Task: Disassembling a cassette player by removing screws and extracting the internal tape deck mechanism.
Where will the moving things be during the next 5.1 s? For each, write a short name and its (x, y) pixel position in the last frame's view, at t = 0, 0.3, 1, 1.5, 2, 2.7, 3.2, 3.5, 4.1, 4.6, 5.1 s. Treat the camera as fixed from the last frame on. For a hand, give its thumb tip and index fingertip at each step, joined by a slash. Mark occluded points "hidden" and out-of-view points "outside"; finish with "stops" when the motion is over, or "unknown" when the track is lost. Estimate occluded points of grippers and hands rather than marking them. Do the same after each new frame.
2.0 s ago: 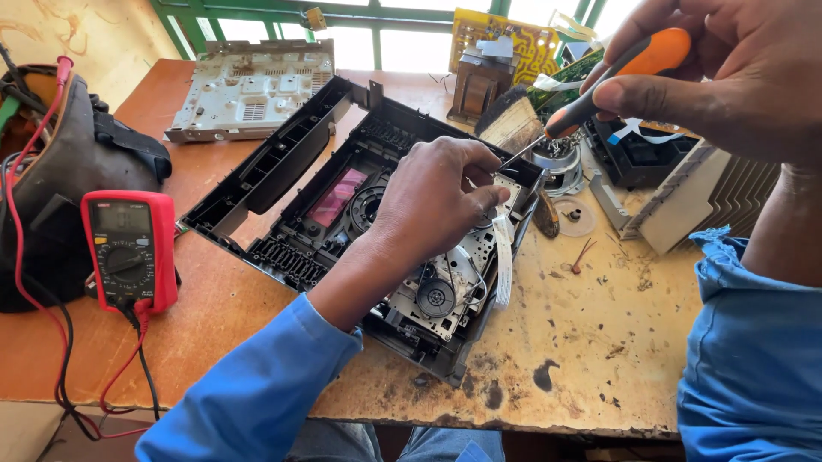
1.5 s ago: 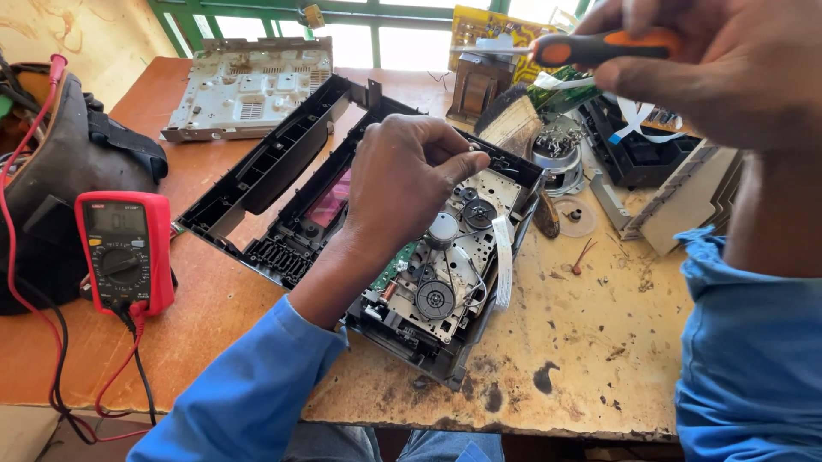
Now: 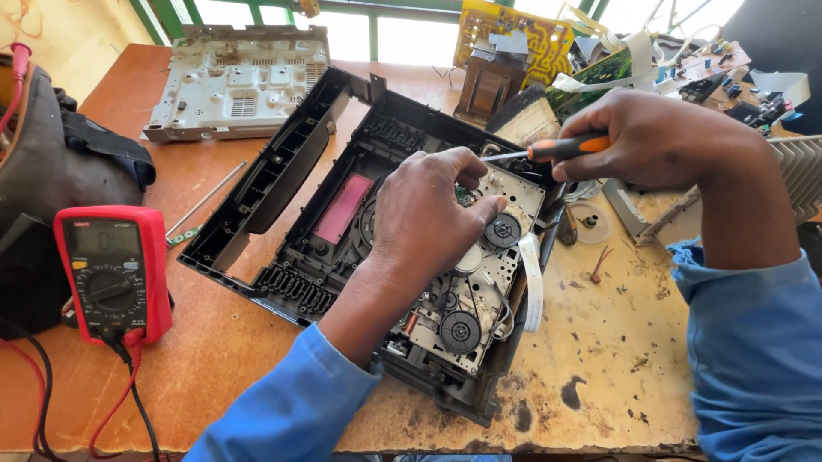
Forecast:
orange and black screwdriver: (563, 149) (549, 163) (547, 163) (550, 163) (582, 129) (626, 113) (622, 115) (620, 116) (620, 115) (625, 111) (626, 106)
right hand: (554, 176)/(551, 169) (544, 192)/(546, 189) (535, 193)/(566, 195) (543, 192)/(551, 196) (592, 117)/(601, 138) (612, 124)/(628, 93) (612, 128)/(622, 97) (612, 130)/(622, 99) (611, 127)/(622, 98) (614, 117)/(630, 94) (611, 104)/(637, 84)

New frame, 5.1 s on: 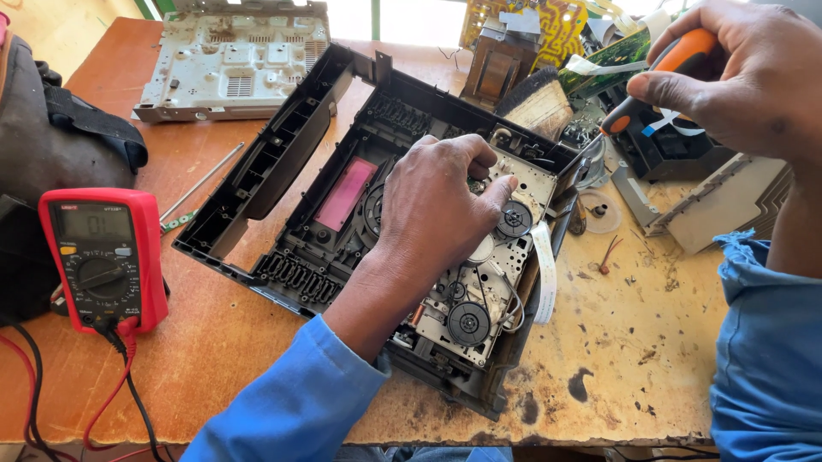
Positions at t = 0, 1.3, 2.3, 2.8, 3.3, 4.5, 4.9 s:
orange and black screwdriver: (645, 90) (623, 103) (627, 112) stops
left hand: (515, 181)/(496, 168) (515, 181)/(494, 170) (516, 181)/(493, 169) (521, 195)/(497, 163) (533, 201)/(494, 160) (533, 257)/(495, 167) (534, 254)/(496, 166)
right hand: (629, 88)/(657, 67) (608, 116)/(631, 82) (648, 79)/(640, 79) (647, 84)/(639, 85) (622, 74)/(646, 77) (615, 131)/(634, 75) (619, 120)/(639, 71)

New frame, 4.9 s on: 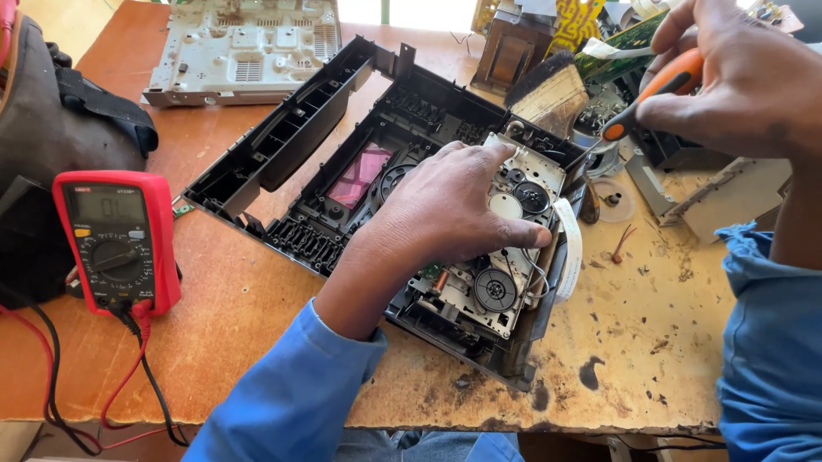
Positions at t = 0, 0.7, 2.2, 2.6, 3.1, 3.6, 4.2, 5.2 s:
orange and black screwdriver: (645, 103) (644, 102) (640, 115) (644, 108) (637, 127) (758, 205) (747, 238) (713, 94)
left hand: (550, 242)/(512, 153) (561, 213)/(511, 148) (555, 217)/(520, 154) (552, 217)/(519, 155) (555, 222)/(519, 153) (553, 218)/(514, 153) (555, 221)/(517, 153) (554, 179)/(556, 162)
right hand: (640, 106)/(662, 55) (628, 104)/(669, 62) (638, 105)/(667, 86) (642, 115)/(672, 88) (629, 115)/(658, 101) (716, 223)/(755, 210) (707, 254)/(746, 244) (675, 100)/(716, 73)

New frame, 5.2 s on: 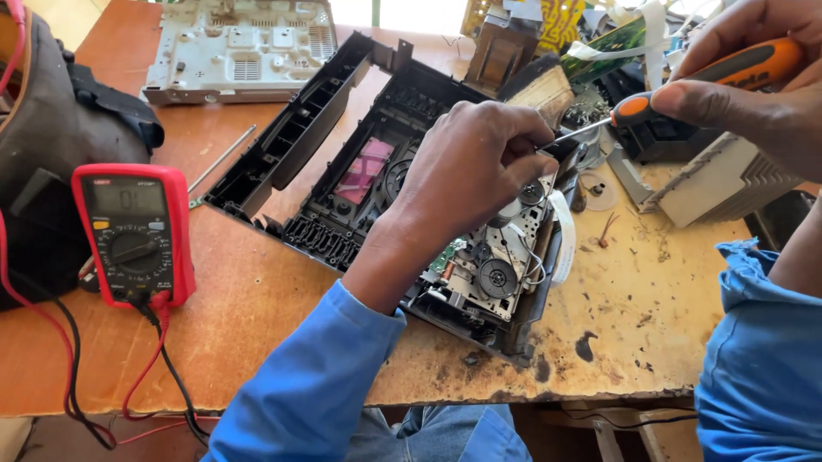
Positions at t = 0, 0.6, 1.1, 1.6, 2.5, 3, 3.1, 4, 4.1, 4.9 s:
orange and black screwdriver: (687, 87) (582, 35) (568, 69) (592, 61) (599, 70) (608, 70) (608, 70) (606, 71) (606, 73) (613, 88)
left hand: (553, 163)/(554, 149) (535, 85)/(514, 123) (468, 29)/(479, 50) (469, 31)/(476, 43) (472, 33)/(473, 57) (477, 34)/(468, 74) (478, 33)/(469, 73) (484, 36)/(480, 64) (486, 34)/(478, 65) (368, 4)/(378, 10)
right hand: (654, 93)/(689, 70) (588, 43)/(613, 19) (539, 83)/(572, 52) (567, 67)/(593, 45) (573, 74)/(598, 54) (586, 71)/(608, 52) (584, 75)/(605, 55) (589, 66)/(603, 53) (590, 67)/(601, 53) (604, 86)/(618, 61)

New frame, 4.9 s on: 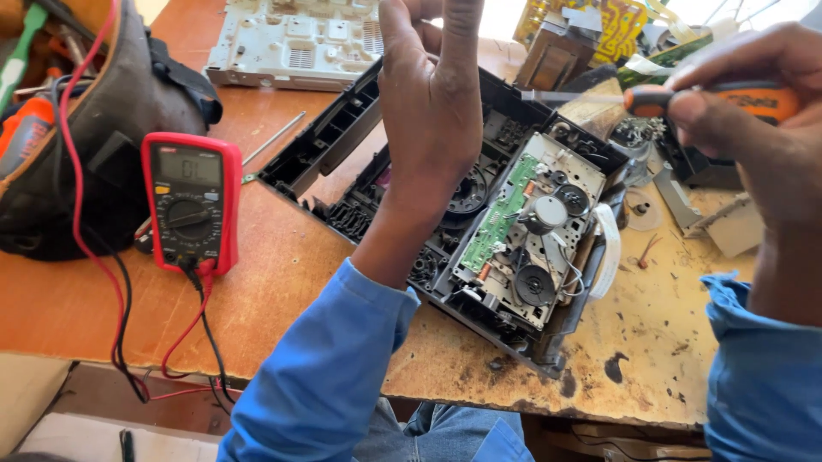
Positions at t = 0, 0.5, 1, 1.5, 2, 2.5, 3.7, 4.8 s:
orange and black screwdriver: (681, 103) (611, 225) (573, 242) (566, 241) (519, 250) (506, 257) (500, 241) (496, 251)
left hand: outside/(451, 6) (412, 32)/(431, 71) (405, 70)/(418, 97) (416, 95)/(419, 118) (453, 54)/(444, 87) (531, 77)/(511, 109) (516, 166)/(531, 142) (529, 174)/(533, 143)
right hand: (672, 100)/(689, 75) (592, 258)/(595, 200) (557, 271)/(555, 221) (554, 268)/(549, 221) (491, 271)/(488, 229) (458, 286)/(505, 240) (503, 269)/(504, 226) (478, 266)/(501, 240)

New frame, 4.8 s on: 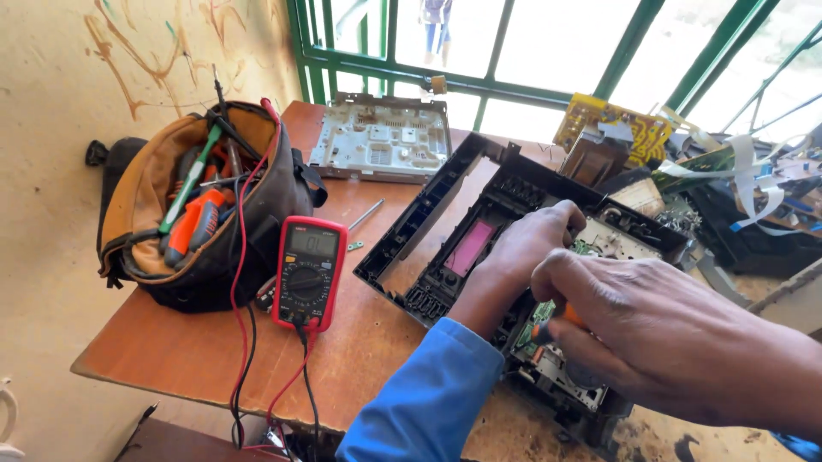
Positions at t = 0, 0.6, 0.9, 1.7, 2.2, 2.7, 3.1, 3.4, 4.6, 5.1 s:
orange and black screwdriver: (563, 321) (572, 316) (576, 316) (580, 309) (584, 296) (587, 269) (586, 275) (587, 276) (578, 298) (579, 280)
black cassette player housing with tape mechanism: (516, 269) (520, 266) (519, 267) (523, 263) (510, 260) (481, 243) (508, 246) (501, 245) (506, 246) (507, 250)
left hand: (578, 258)/(579, 232) (565, 239)/(578, 226) (601, 268)/(583, 230) (598, 259)/(577, 233) (592, 245)/(563, 229) (544, 221)/(532, 200) (542, 304)/(552, 293) (543, 320)/(544, 298) (542, 322)/(542, 306) (545, 322)/(549, 301)
right hand: (548, 333)/(565, 312) (562, 325)/(574, 309) (535, 323)/(570, 314) (548, 312)/(585, 308) (554, 307)/(579, 286) (557, 279)/(569, 250) (567, 293)/(574, 258) (554, 281)/(575, 256) (546, 293)/(569, 269) (540, 290)/(568, 253)

